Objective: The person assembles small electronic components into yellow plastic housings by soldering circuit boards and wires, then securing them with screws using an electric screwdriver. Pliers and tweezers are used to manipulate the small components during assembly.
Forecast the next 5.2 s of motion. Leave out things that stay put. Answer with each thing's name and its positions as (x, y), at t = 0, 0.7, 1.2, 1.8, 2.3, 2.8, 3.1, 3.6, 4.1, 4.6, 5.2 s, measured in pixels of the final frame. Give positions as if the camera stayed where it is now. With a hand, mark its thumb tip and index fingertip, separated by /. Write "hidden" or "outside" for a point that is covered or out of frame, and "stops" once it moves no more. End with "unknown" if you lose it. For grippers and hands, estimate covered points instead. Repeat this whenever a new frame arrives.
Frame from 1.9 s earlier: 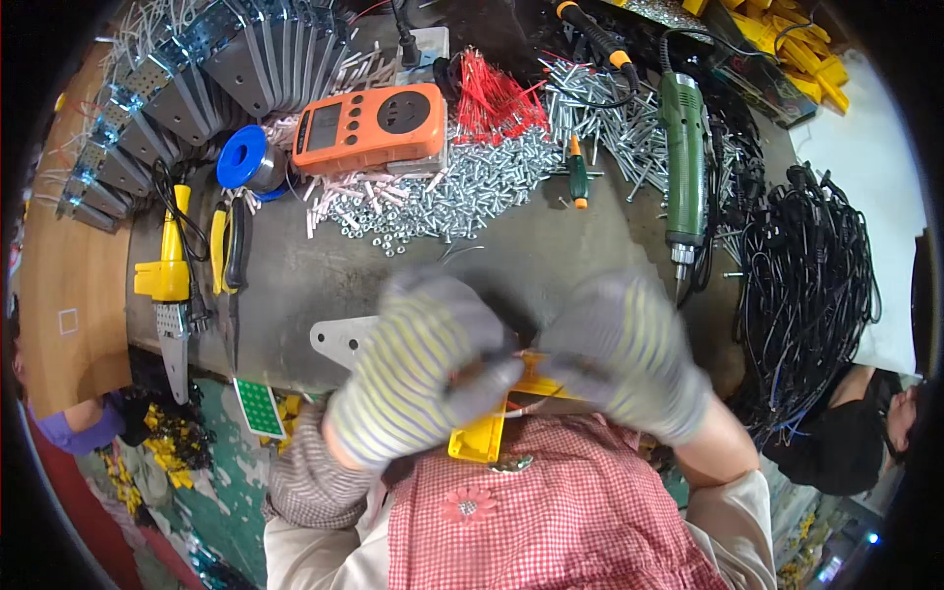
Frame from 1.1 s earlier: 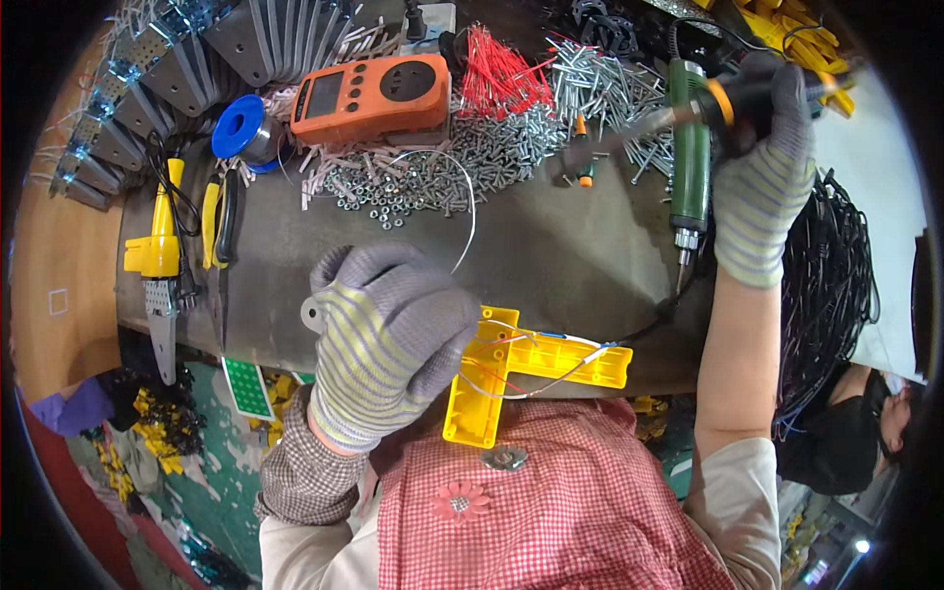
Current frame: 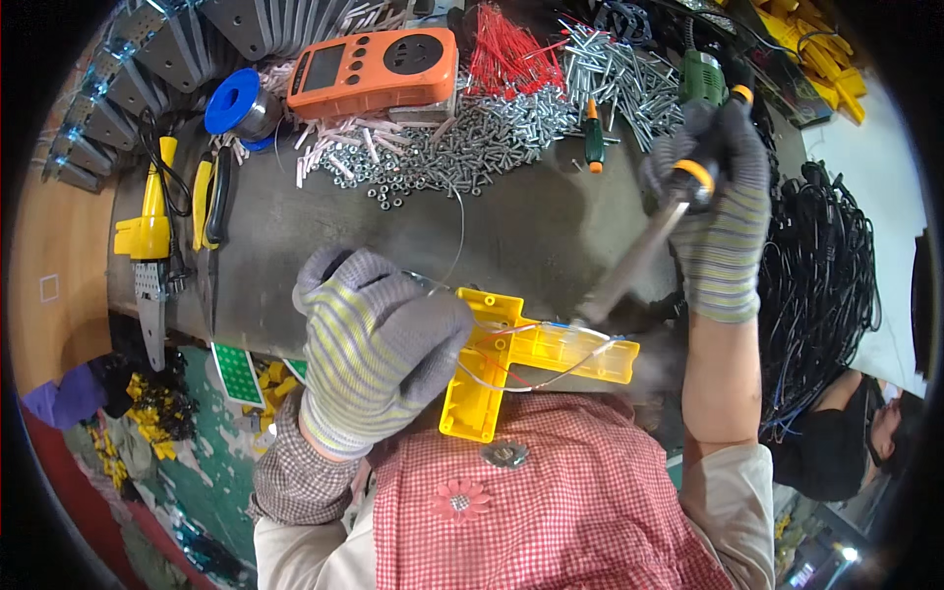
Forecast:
yellow housing with metal plate and wires: (491, 347) (491, 347) (491, 347) (491, 347) (501, 345) (494, 364) (494, 368) (493, 358) stops
black and orange soldering iron: (690, 180) (660, 242) (696, 230) outside outside stops
strand of solder wire: (462, 236) (464, 240) (457, 217) (473, 199) (442, 224) stops
small green and orange screwdriver: (593, 137) (593, 137) (593, 137) (593, 137) (593, 137) (593, 137) (593, 137) (593, 137) (593, 137) (769, 390) (627, 375)
left hand: (454, 342)/(453, 321) (481, 404)/(486, 386) (453, 335)/(458, 316) (452, 216)/(458, 199) (477, 323)/(492, 296) (506, 380)/(508, 352) (504, 393)/(502, 360) (502, 382)/(499, 344) (482, 353)/(494, 334) (480, 346)/(491, 331) (486, 340)/(495, 320)
right hand: (735, 116)/(704, 111) (719, 141)/(677, 143) (748, 156)/(709, 144) (651, 14)/outside (616, 345)/(624, 326) (570, 365)/(571, 349) (569, 377)/(578, 340) (566, 375)/(566, 347) (582, 239)/(601, 176) (733, 368)/(777, 337) (598, 403)/(619, 391)

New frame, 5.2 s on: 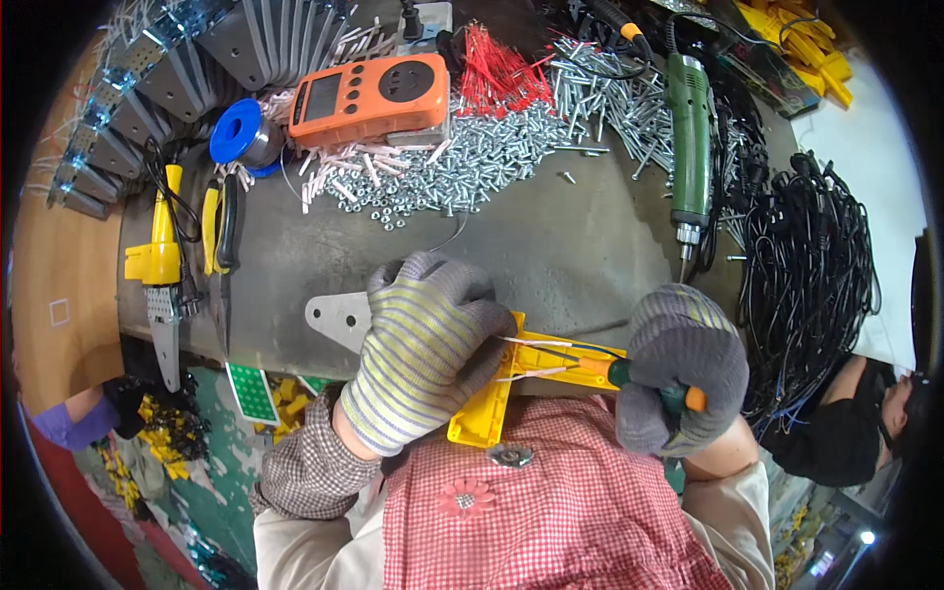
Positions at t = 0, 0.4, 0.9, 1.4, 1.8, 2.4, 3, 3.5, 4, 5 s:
yellow housing with metal plate and wires: (504, 369) (510, 364) (513, 365) (464, 324) (464, 324) (464, 324) (512, 312) (504, 308) (468, 312) (464, 318)
small green and orange screwdriver: (622, 375) (618, 361) (599, 351) (596, 269) (591, 216) (583, 157) stops
black power cord: (608, 327) (608, 327) (608, 327) (608, 327) (608, 327) (608, 327) (609, 309) (598, 299) (658, 296) (678, 279)
left hand: (491, 349)/(498, 330) (505, 347)/(507, 327) (499, 342)/(508, 320) (657, 359)/(708, 297) (681, 405)/(725, 341) (414, 367)/(420, 280) (511, 363)/(501, 332) (488, 337)/(493, 318) (460, 394)/(478, 368) (463, 378)/(461, 370)
right hand: (597, 402)/(614, 389) (591, 386)/(610, 372) (575, 395)/(590, 366) (541, 390)/(536, 357) (614, 381)/(605, 360) (665, 241)/(656, 205) (639, 320)/(635, 297) (628, 312)/(621, 294) (527, 342)/(516, 323) (774, 112)/(752, 106)

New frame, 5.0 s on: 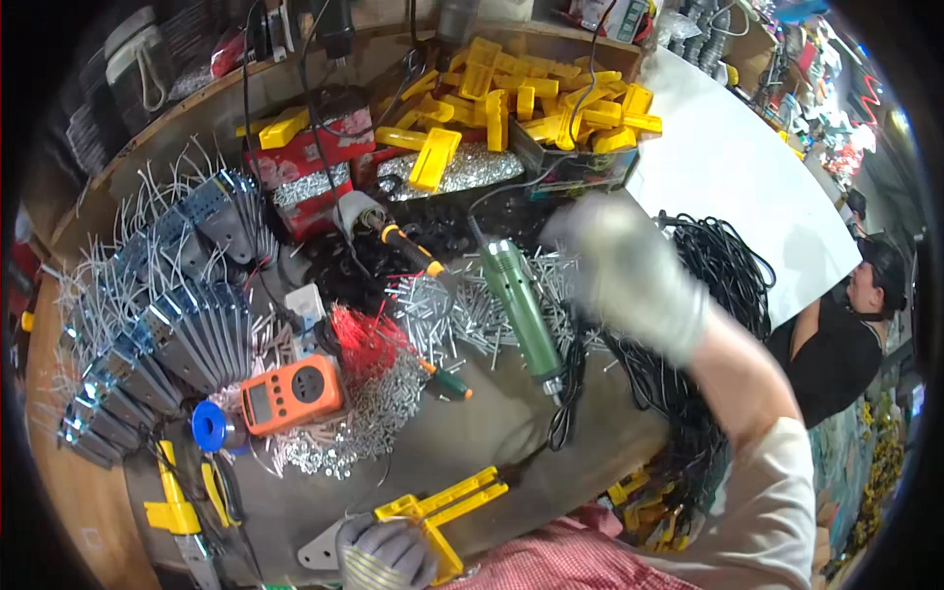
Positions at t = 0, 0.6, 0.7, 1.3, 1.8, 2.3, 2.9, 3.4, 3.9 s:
yellow housing with metal plate and wires: (417, 519) (416, 513) (421, 508) (420, 510) (421, 513) (417, 512) (417, 516) (420, 516) (403, 554)
pair of yellow housing halves: (612, 125) (590, 102) (609, 107) (592, 243) stops
yellow housing cover: hidden (575, 111) (575, 111) (575, 111) (592, 116) (495, 219) (490, 186) (528, 459) (416, 540)
left hand: (434, 555)/(429, 551) (437, 550)/(432, 543) (438, 549)/(432, 542) (434, 549)/(429, 538) (440, 550)/(433, 544) (431, 547)/(421, 544) (431, 548)/(426, 544) (437, 547)/(428, 541) (445, 582)/(397, 537)
right hand: (573, 264)/(556, 270) (592, 117)/(590, 111) (609, 137)/(606, 131) (574, 103)/(565, 94) (586, 109)/(570, 85) (535, 158)/(517, 147) (535, 155)/(516, 146) (517, 485)/(496, 416) (455, 508)/(433, 484)

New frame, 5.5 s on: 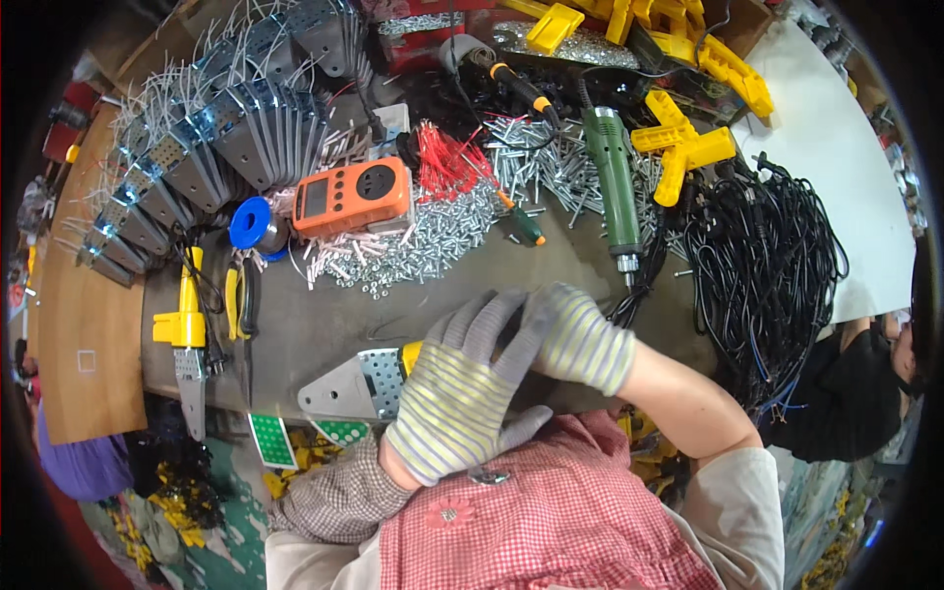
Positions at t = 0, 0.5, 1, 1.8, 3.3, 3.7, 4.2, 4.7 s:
yellow housing with metal plate and wires: (413, 369) (414, 365) (456, 400) (434, 376) (433, 372) (433, 372) (433, 372) (423, 366)
yellow housing cover: (417, 355) (498, 343) (459, 407) (447, 377) (449, 375) (449, 375) (449, 375) (442, 360)
long silver screw: hidden hidden hidden (485, 319) (460, 340) stops
short silver screw: hidden hidden hidden hidden (513, 270) (508, 289) (509, 376) hidden
left hand: (539, 410)/(543, 314) (528, 401)/(538, 330) (479, 317)/(512, 283) (469, 335)/(490, 307) (429, 278)/(431, 262) (466, 268)/(457, 262) (418, 347)/(427, 330) (460, 456)/(462, 438)
right hand: (532, 323)/(535, 303) (555, 203)/(549, 200) (528, 312)/(522, 294) (505, 382)/(501, 372) (526, 277)/(521, 260) (518, 297)/(514, 278) (519, 383)/(518, 367) (473, 445)/(463, 421)

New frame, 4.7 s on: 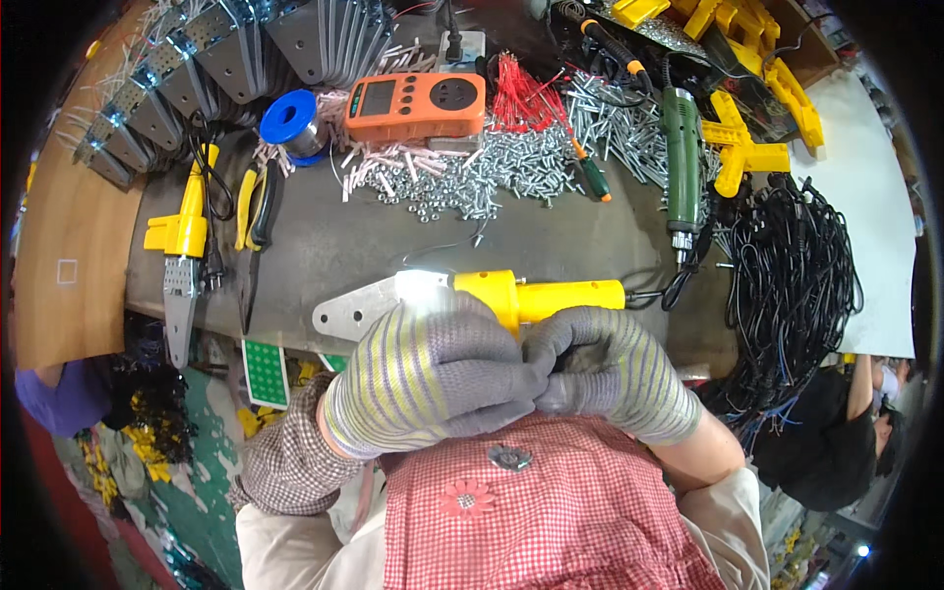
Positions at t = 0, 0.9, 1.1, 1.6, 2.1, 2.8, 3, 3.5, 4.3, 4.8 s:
yellow housing with metal plate and wires: (475, 302) (473, 313) (478, 311) (478, 311) (478, 311) (478, 311) (486, 330) (466, 307) (468, 303) (468, 299)
yellow housing cover: (496, 299) (492, 317) (495, 315) (495, 315) (495, 315) (495, 315) (496, 335) (475, 303) (477, 306) (475, 298)
green electric screwdriver: (681, 162) (681, 162) (681, 162) (681, 162) (681, 162) (681, 162) (681, 162) (681, 162) (785, 255) (776, 245)
short silver screw: hidden hidden hidden hidden (600, 227) (630, 305) hidden hidden hidden hidden
left hand: (511, 413)/(525, 390) (459, 427)/(490, 406) (448, 323)/(465, 293) (472, 249)/(479, 226) (496, 233)/(497, 223) (564, 217)/(562, 205) (594, 284)/(592, 263) (570, 339)/(588, 293) (588, 333)/(574, 297) (584, 315)/(575, 303)
right hand: (537, 399)/(528, 371) (572, 223)/(570, 197) (562, 206)/(552, 184) (561, 199)/(550, 188) (611, 227)/(601, 203) (640, 321)/(649, 308) (609, 362)/(605, 341) (632, 315)/(632, 301) (752, 277)/(720, 185) (731, 291)/(686, 223)

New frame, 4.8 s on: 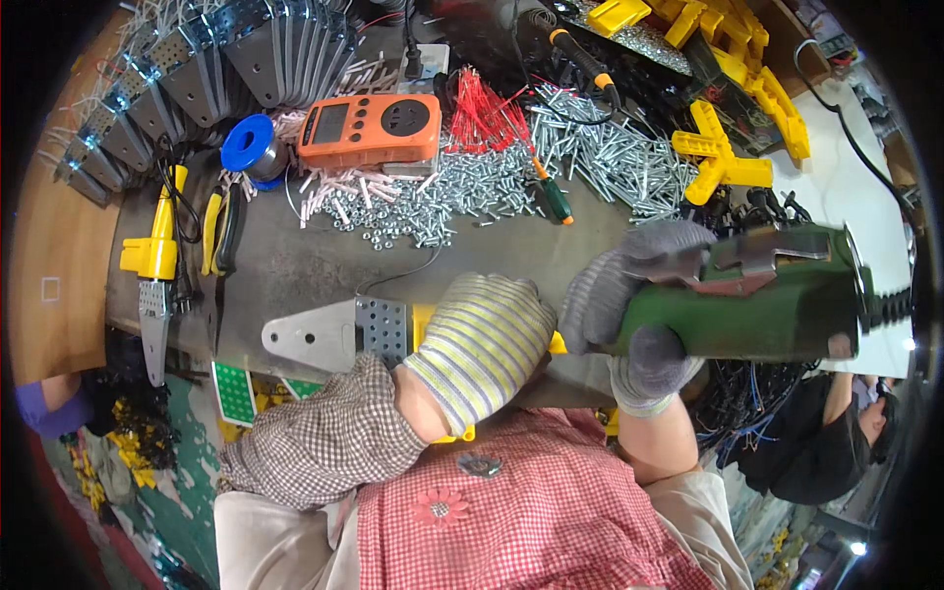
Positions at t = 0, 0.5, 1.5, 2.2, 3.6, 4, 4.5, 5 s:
yellow housing with metal plate and wires: (422, 329) (422, 329) (449, 282) (465, 277) (483, 349) (477, 349) (466, 349) (466, 349)
yellow housing cover: (428, 329) (427, 326) (479, 309) (472, 273) (494, 353) (488, 352) stops
green electric screwdriver: (730, 307) (742, 341) (656, 465) (645, 478) (575, 268) (635, 283) (662, 274) (653, 278)
left hand: (539, 346)/(530, 333) (538, 371)/(535, 324) (543, 259)/(540, 249) (562, 253)/(551, 248) (457, 386)/(456, 304) (448, 392)/(440, 311) (379, 247)/(372, 249) (400, 345)/(389, 334)
right hand: (670, 356)/(634, 269) (657, 399)/(631, 291) (559, 501)/(560, 403) (506, 508)/(491, 415) (469, 392)/(465, 242) (823, 385)/(691, 82) (758, 248)/(709, 220) (748, 252)/(700, 228)

